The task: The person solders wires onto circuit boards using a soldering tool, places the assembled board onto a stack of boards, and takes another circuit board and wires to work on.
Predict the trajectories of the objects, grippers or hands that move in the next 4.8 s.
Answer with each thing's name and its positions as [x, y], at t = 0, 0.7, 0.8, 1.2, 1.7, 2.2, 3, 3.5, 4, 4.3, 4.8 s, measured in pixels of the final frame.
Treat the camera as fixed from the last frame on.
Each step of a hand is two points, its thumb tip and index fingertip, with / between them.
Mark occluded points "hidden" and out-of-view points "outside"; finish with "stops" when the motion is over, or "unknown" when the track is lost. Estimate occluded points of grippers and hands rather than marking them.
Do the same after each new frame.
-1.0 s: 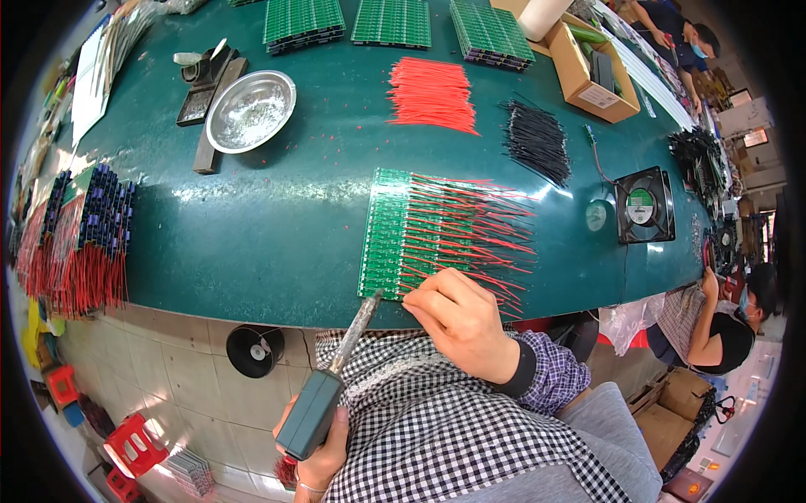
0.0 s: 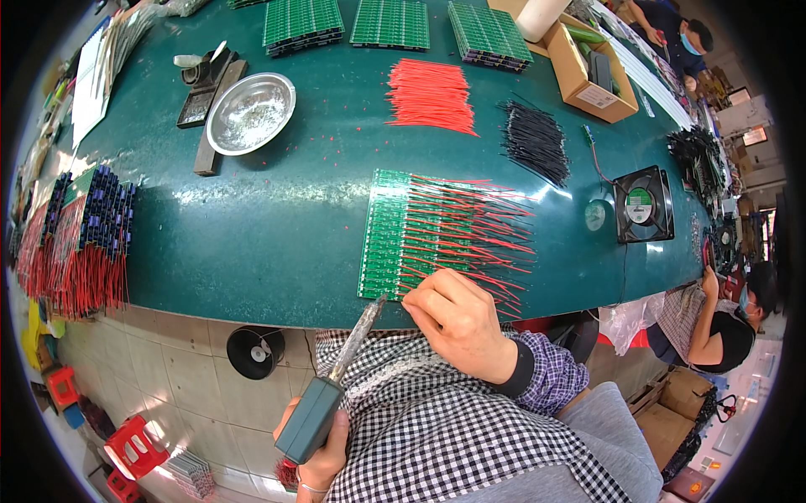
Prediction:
soldering gun: [322, 396] [205, 195] [213, 203] [154, 358] [176, 453] [147, 418] [171, 317] [200, 317] [234, 306] [235, 279] [252, 263]
green circuit board with red wires: [418, 236] [406, 242] [419, 243] [341, 272] [92, 193] [73, 218] [69, 210] stops
green circuit board panel: [489, 31] [489, 31] [489, 31] [489, 31] [489, 31] [489, 31] [477, 28] [436, 190] [401, 220] [388, 229] [388, 229]
left hand: [339, 415]/[326, 406] [235, 218]/[223, 219] [241, 225]/[230, 224] [178, 353]/[162, 352] [187, 433]/[198, 437] [192, 368]/[200, 372] [225, 322]/[232, 326] [247, 316]/[230, 306] [278, 314]/[245, 296] [280, 291]/[246, 273] [290, 285]/[259, 264]
right hand: [411, 306]/[416, 303] [435, 210]/[429, 168] [437, 212]/[440, 179] [369, 214]/[368, 187] [107, 180]/[119, 161] [107, 208]/[121, 161] [450, 35]/[477, 14] [389, 241]/[416, 165] [411, 281]/[439, 212] [457, 206]/[456, 174] [423, 111]/[422, 112]

